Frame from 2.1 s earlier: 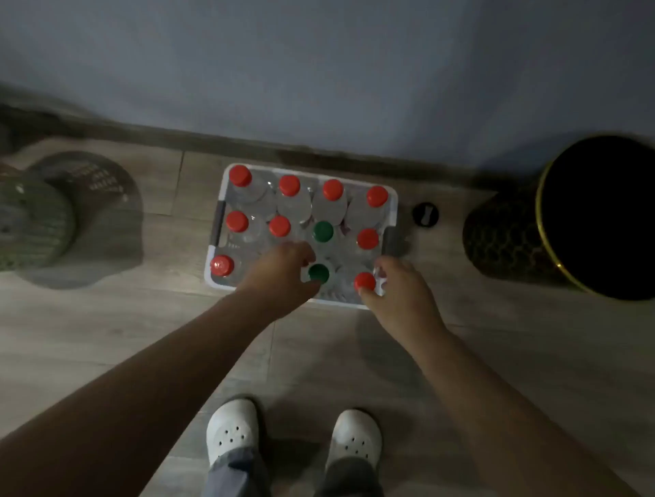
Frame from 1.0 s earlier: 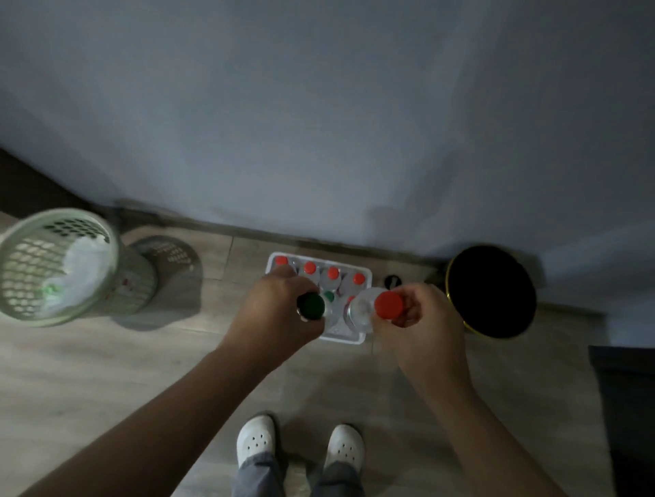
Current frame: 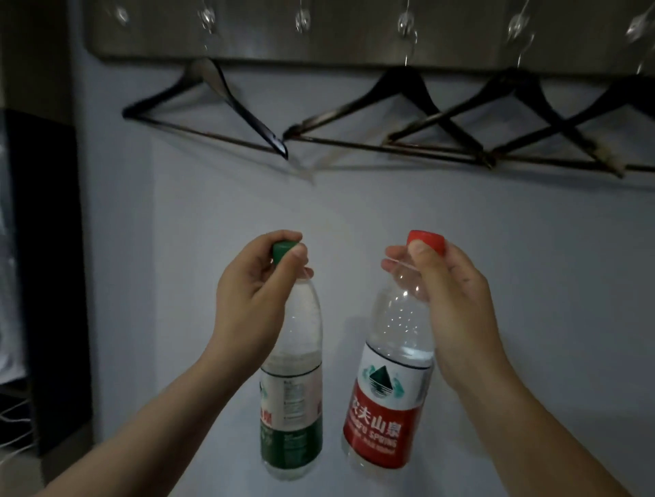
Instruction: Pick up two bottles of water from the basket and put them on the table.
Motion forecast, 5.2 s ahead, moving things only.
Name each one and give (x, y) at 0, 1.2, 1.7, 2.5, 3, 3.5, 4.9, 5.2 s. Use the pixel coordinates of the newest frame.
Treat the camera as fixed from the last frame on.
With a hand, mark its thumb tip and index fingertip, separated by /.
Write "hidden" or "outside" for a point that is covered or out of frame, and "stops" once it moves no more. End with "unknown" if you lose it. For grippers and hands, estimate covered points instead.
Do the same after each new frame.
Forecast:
green-capped water bottle with green label: (291, 369) outside hidden outside outside outside outside outside
red-capped water bottle with red label: (394, 359) outside outside outside outside outside outside outside
left hand: (298, 249)/(305, 240) outside unknown
right hand: (414, 244)/(403, 242) outside outside outside outside outside outside outside

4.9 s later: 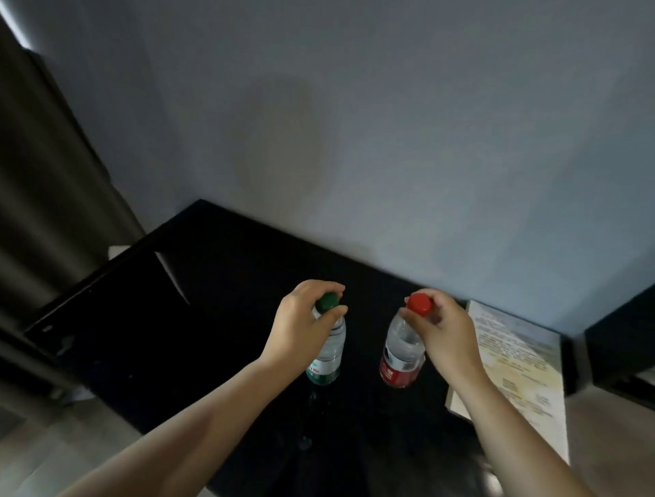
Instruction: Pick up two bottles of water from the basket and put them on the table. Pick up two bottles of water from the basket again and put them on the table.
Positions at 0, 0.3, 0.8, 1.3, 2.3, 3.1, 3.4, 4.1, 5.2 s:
green-capped water bottle with green label: (327, 346) (327, 309) (325, 308) hidden hidden hidden hidden hidden hidden
red-capped water bottle with red label: (405, 344) (400, 327) (402, 331) stops
left hand: (344, 306)/(347, 288) (346, 290)/(349, 274) (346, 299)/(351, 284) (368, 312)/(379, 289) unknown
right hand: (400, 310)/(407, 298) (396, 299)/(404, 288) (397, 307)/(412, 297) (443, 425)/(454, 420) unknown

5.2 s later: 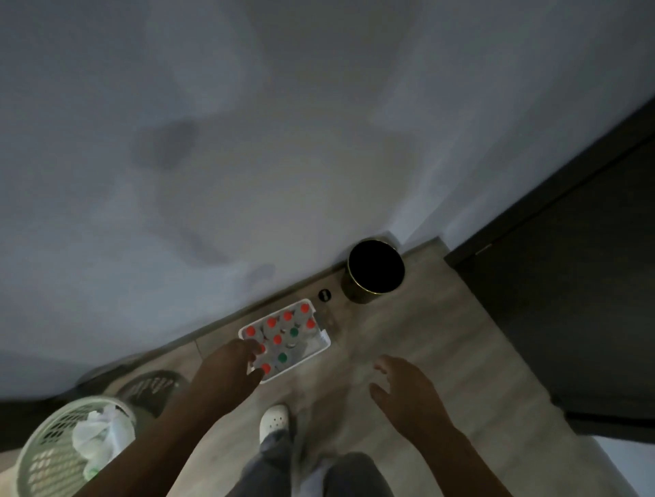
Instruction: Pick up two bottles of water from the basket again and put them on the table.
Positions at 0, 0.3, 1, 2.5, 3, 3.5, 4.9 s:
unlabeled red-capped water bottle: (278, 340) (278, 340) (278, 340) (313, 278) (438, 151) hidden hidden
unlabeled red-capped water bottle: (310, 326) (310, 326) (310, 326) (365, 251) outside hidden hidden
left hand: (265, 368)/(262, 350) (274, 336)/(268, 325) (284, 338)/(275, 332) (319, 266)/(295, 261) unknown
right hand: (366, 377)/(370, 355) (349, 328)/(348, 315) (313, 326)/(312, 317) (364, 247)/(367, 227) unknown

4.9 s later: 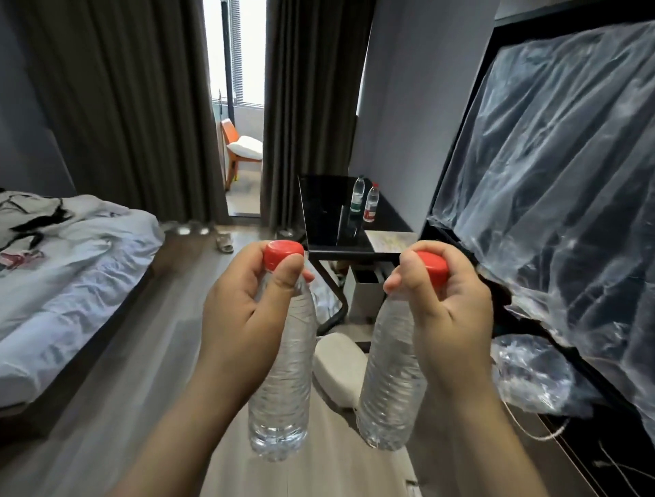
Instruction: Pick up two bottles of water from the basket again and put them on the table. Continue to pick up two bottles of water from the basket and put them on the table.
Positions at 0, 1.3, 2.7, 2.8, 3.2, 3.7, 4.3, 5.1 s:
unlabeled red-capped water bottle: (283, 359) (246, 142) (325, 153) (327, 156) (328, 160) (328, 159) (327, 156) hidden
unlabeled red-capped water bottle: (398, 359) (282, 160) (335, 171) (337, 173) (345, 178) (349, 182) (349, 182) hidden
left hand: (295, 252)/(307, 256) (254, 124)/(258, 131) (332, 157)/(333, 154) (334, 160)/(335, 158) (332, 165)/(333, 163) (332, 165)/(333, 164) (337, 165)/(341, 164) (304, 200)/(311, 202)
right hand: (405, 254)/(396, 261) (284, 134)/(287, 137) (336, 160)/(340, 160) (338, 162)/(342, 162) (347, 166)/(350, 167) (346, 173)/(358, 171) (336, 183)/(341, 184) (277, 211)/(280, 215)

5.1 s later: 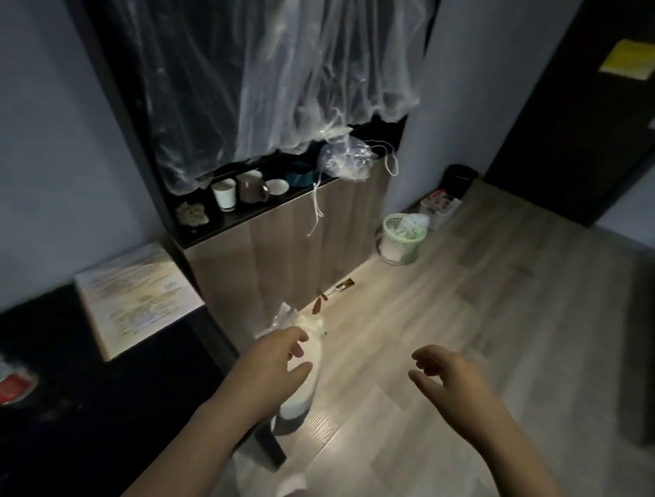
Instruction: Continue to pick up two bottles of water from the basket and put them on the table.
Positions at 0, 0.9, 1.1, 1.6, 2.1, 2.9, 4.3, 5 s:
left hand: (315, 359)/(314, 334) (475, 204)/(474, 199) (497, 187)/(496, 183) (511, 154)/(510, 152) (512, 134)/(511, 132) (500, 122)/(495, 123) (445, 194)/(439, 194) (444, 195)/(438, 194)
right hand: (409, 374)/(408, 359) (539, 227)/(538, 226) (558, 201)/(557, 200) (562, 161)/(562, 160) (558, 137)/(557, 137) (532, 119)/(529, 120) (450, 190)/(445, 189) (451, 191)/(449, 188)

